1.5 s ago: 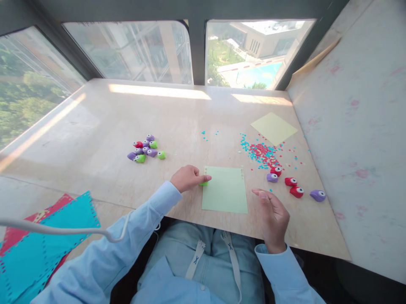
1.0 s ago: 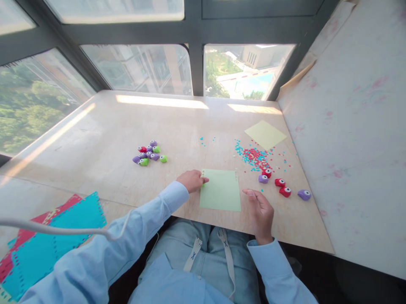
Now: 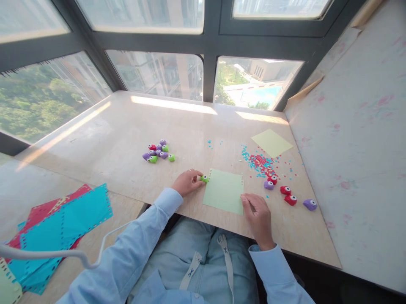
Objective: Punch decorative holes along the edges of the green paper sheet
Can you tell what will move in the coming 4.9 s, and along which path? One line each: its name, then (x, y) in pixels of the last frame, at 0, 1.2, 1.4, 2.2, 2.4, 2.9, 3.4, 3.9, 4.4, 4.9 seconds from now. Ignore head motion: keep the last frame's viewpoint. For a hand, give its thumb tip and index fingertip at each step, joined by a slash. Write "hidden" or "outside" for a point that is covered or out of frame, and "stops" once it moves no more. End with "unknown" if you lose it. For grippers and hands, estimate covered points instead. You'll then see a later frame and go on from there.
green craft punch: (204, 179) (249, 191) (253, 191) (248, 184) (247, 183) (246, 184) (246, 183) (246, 184) (243, 182) (241, 182)
left hand: (203, 184)/(203, 178) (244, 200)/(248, 193) (241, 194)/(245, 188) (238, 188)/(235, 177) stops
right hand: (244, 198)/(241, 199) (246, 193)/(250, 190) (254, 192)/(256, 189) (254, 188)/(248, 178) (253, 189)/(248, 179) (253, 189)/(247, 179) (252, 187)/(247, 178) (252, 189)/(246, 180) (246, 187)/(244, 178) (246, 188)/(243, 181)

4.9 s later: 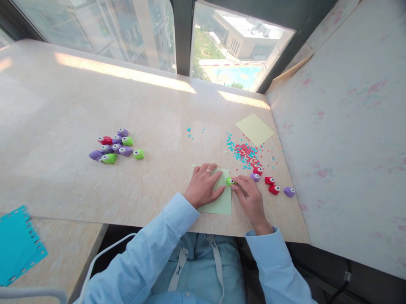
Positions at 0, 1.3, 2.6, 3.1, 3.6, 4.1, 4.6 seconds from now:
right hand: (234, 185)/(231, 179) (235, 186)/(232, 179) (232, 183)/(234, 181) (231, 183)/(233, 180) (234, 171)/(239, 177) (228, 178)/(237, 183) (231, 180)/(236, 181)

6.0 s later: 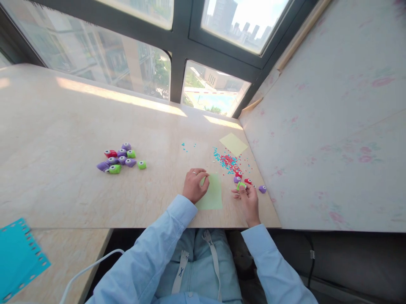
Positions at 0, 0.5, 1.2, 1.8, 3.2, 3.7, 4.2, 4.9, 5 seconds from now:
light green paper sheet: (210, 193) (210, 193) (205, 206) (210, 199) stops
green craft punch: (242, 187) (243, 182) (235, 190) (236, 194) (237, 199) (236, 200) (236, 199) (235, 196) (235, 195)
left hand: (207, 177)/(209, 177) (205, 176)/(208, 177) (203, 180)/(206, 176) (205, 195)/(203, 185) (185, 180)/(189, 168) (219, 176)/(225, 168) (193, 181)/(195, 176) (192, 187)/(195, 186) (192, 187)/(195, 187)
right hand: (241, 185)/(240, 185) (244, 183)/(242, 179) (235, 190)/(235, 186) (234, 195)/(235, 191) (236, 202)/(235, 197) (234, 202)/(234, 197) (234, 201)/(234, 197) (235, 195)/(235, 193) (235, 194)/(234, 192)

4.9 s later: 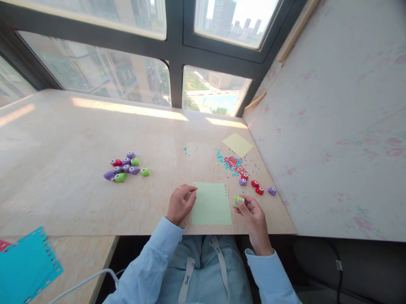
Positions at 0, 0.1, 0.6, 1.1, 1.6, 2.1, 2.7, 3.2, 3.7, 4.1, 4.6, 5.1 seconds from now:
green craft punch: (239, 201) (240, 200) (253, 195) (247, 197) (263, 198) stops
green craft punch: (145, 172) (145, 172) (145, 172) (145, 172) (145, 172) (150, 178) stops
purple craft punch: (134, 171) (134, 171) (134, 171) (134, 171) (134, 171) (134, 171) (134, 171) (134, 171) (137, 172) (167, 191) (186, 196) (189, 196)
left hand: (194, 192)/(197, 191) (194, 192)/(197, 192) (194, 193)/(198, 192) (175, 187)/(178, 185) (147, 179)/(144, 171) (150, 179)/(148, 176) (153, 181)/(153, 176) (137, 177)/(136, 169) (140, 172)/(135, 171) (169, 194)/(165, 192) (190, 200)/(187, 195) (188, 199)/(191, 191)
right hand: (239, 200)/(240, 197) (239, 198)/(240, 196) (252, 198)/(251, 190) (248, 201)/(248, 195) (258, 203)/(259, 199) (236, 209)/(235, 203) (234, 213)/(233, 207) (234, 212)/(233, 207) (234, 211)/(233, 207) (235, 212)/(233, 208) (234, 210)/(234, 206) (225, 201)/(229, 192)

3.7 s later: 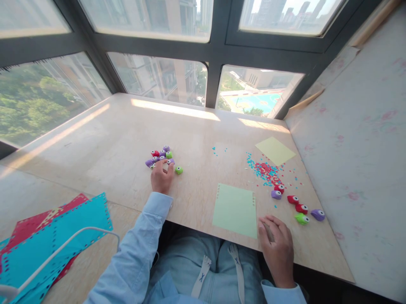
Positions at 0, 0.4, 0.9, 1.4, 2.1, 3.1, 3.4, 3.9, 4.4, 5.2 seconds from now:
purple craft punch: (169, 163) (193, 185) (210, 194) (213, 195) (214, 195) (217, 195) stops
left hand: (172, 163)/(168, 162) (195, 189)/(192, 186) (213, 199)/(211, 193) (212, 197)/(215, 191) (215, 198)/(216, 191) stops
right hand: (262, 224)/(260, 219) (262, 224)/(260, 219) (262, 223)/(261, 218) (252, 210)/(257, 200) (257, 208)/(261, 203) (258, 202)/(259, 197) (257, 199)/(258, 194) (253, 194)/(252, 189) (252, 196)/(252, 192) (251, 192)/(252, 189)

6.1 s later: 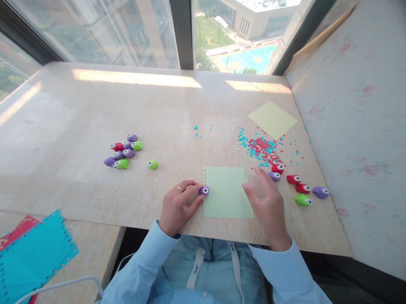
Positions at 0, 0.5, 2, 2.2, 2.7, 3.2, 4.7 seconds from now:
right hand: (246, 184)/(255, 168) (235, 205)/(230, 192) (234, 204)/(230, 191) (234, 205)/(231, 191) (243, 202)/(241, 190) (238, 202)/(235, 193) (237, 202)/(236, 192)

